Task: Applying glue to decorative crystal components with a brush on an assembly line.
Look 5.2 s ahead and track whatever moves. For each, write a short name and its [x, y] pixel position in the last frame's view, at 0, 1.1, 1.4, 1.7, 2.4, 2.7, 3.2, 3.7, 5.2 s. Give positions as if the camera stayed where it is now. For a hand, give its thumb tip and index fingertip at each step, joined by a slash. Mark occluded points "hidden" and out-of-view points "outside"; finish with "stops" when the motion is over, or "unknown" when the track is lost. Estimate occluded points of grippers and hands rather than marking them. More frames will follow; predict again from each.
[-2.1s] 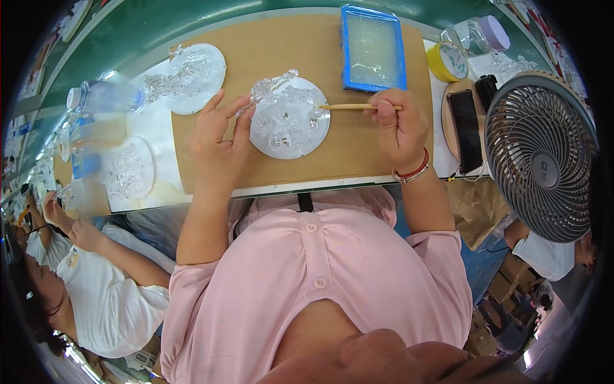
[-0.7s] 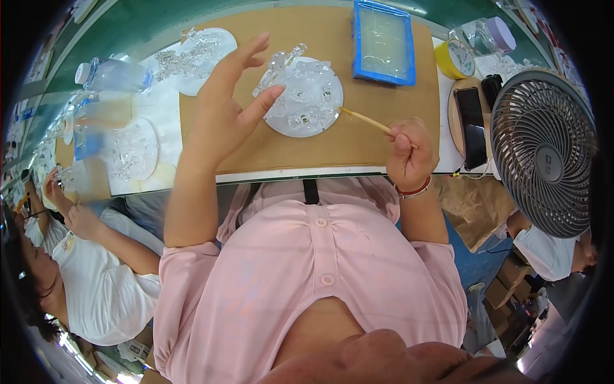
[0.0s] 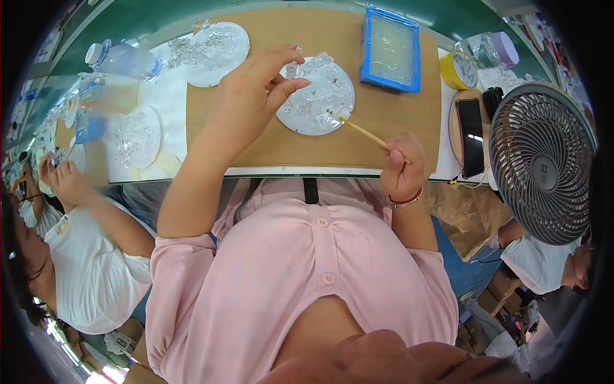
wooden-handled glue brush: [369, 136] [363, 151] [345, 142] [367, 144] [372, 137] [354, 161] [354, 149] [431, 104] [366, 139]
left hand: [303, 84]/[297, 62] [311, 136]/[306, 76] [316, 141]/[300, 82] [320, 139]/[297, 82] [291, 121]/[304, 78] [289, 122]/[303, 94] [293, 125]/[303, 110] [301, 113]/[301, 95] [295, 117]/[296, 105]
right hand: [393, 146]/[394, 139] [383, 163]/[385, 159] [361, 166]/[362, 161] [381, 165]/[383, 160] [389, 158]/[390, 155] [367, 175]/[369, 175] [368, 166]/[369, 162] [469, 136]/[461, 125] [390, 143]/[390, 139]

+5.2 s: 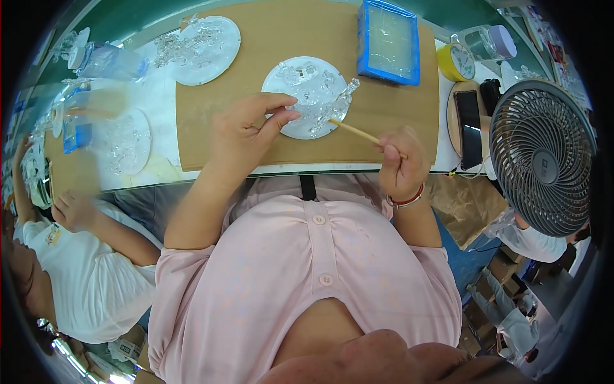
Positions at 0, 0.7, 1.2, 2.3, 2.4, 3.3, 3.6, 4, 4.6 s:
wooden-handled glue brush: [366, 135] [387, 101] [380, 120] [340, 160] [353, 158] [401, 156] [403, 155] [411, 150] [427, 84]
crystal ornament on round white base: [305, 98] [319, 98] [320, 100] [318, 103] [317, 103] [325, 50] outside outside outside
crystal ornament on round white base: [202, 50] [202, 50] [202, 50] [202, 50] [202, 50] [202, 50] [202, 50] [202, 50] [249, 78]
left hand: [290, 114]/[291, 101] [292, 118]/[291, 105] [304, 119]/[303, 107] [323, 128]/[317, 115] [322, 128]/[316, 115] [310, 34]/[302, 32] outside outside [252, 70]/[244, 51]
right hand: [390, 138]/[389, 134] [406, 106]/[403, 104] [398, 131]/[399, 129] [363, 177]/[363, 174] [378, 174]/[376, 170] [437, 188]/[431, 171] [440, 182]/[434, 166] [450, 181]/[443, 165] [454, 91]/[449, 88]

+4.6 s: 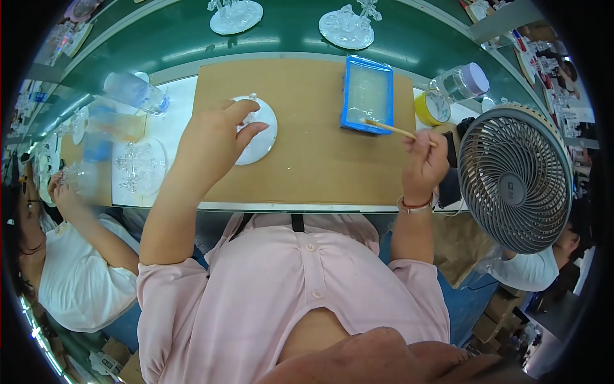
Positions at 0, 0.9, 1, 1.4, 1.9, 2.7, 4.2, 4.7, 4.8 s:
wooden-handled glue brush: [398, 132] [399, 130] [403, 141] [331, 192] [305, 172] [305, 175] [283, 147] [309, 158] [310, 162]
crystal ornament on round white base: [249, 130] [272, 149] [273, 150] [276, 153] [272, 153] [260, 156] [265, 155] [271, 152] [272, 152]
left hand: [253, 123]/[248, 107] [257, 132]/[254, 117] [259, 136]/[256, 124] [255, 143]/[249, 126] [253, 145]/[251, 134] [260, 144]/[256, 139] [265, 144]/[262, 138] stops
right hand: [421, 135]/[419, 133] [417, 136]/[415, 132] [435, 158]/[430, 150] [355, 201]/[356, 194] [311, 193]/[313, 189] [324, 180]/[321, 176] [293, 154]/[293, 150] [325, 167]/[326, 166] [325, 172]/[324, 170]

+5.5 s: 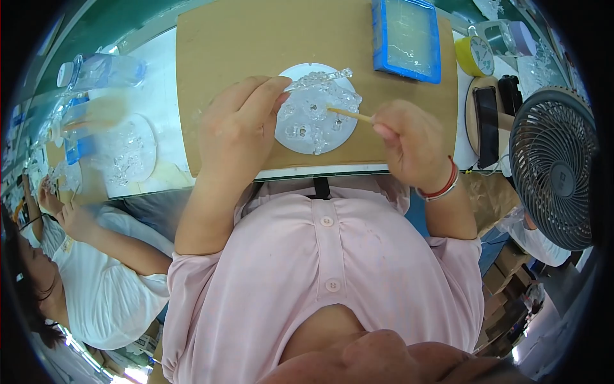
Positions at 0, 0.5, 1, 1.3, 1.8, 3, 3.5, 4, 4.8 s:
wooden-handled glue brush: [357, 116] [398, 107] [387, 119] [420, 126] [448, 85] [392, 123] [381, 140] [388, 118] [380, 148]
crystal ornament on round white base: [316, 108] [319, 109] [317, 107] [318, 102] [309, 97] [309, 98] [308, 100] [314, 93] [316, 112]
left hand: [282, 95]/[286, 85] [287, 96]/[286, 85] [278, 93]/[273, 85] [275, 90]/[265, 81] [265, 89]/[253, 79] [263, 92]/[253, 82] [262, 103]/[251, 99] [273, 97]/[256, 88] [287, 116]/[282, 85]
right hand: [375, 125]/[379, 119] [418, 111]/[414, 104] [404, 139]/[407, 133] [446, 157]/[445, 144] [469, 100]/[465, 93] [414, 130]/[410, 124] [398, 144]/[399, 143] [408, 131]/[407, 126] [404, 162]/[401, 157]

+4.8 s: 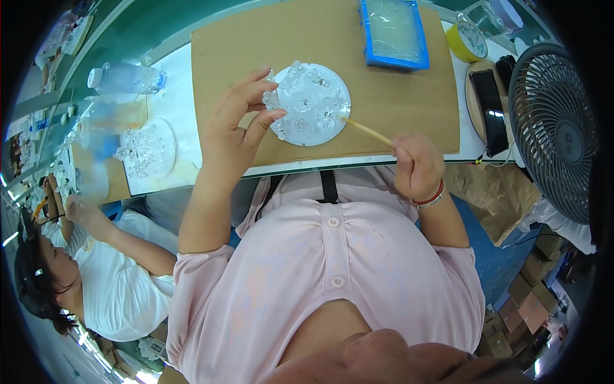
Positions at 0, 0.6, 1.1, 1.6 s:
wooden-handled glue brush: [374, 134] [346, 149] [376, 119] [364, 135]
left hand: [283, 109]/[276, 82] [281, 118]/[266, 96] [299, 103]/[280, 75] [284, 107]/[276, 80]
right hand: [400, 146]/[396, 141] [375, 164]/[371, 161] [399, 132]/[397, 126] [389, 145]/[387, 142]

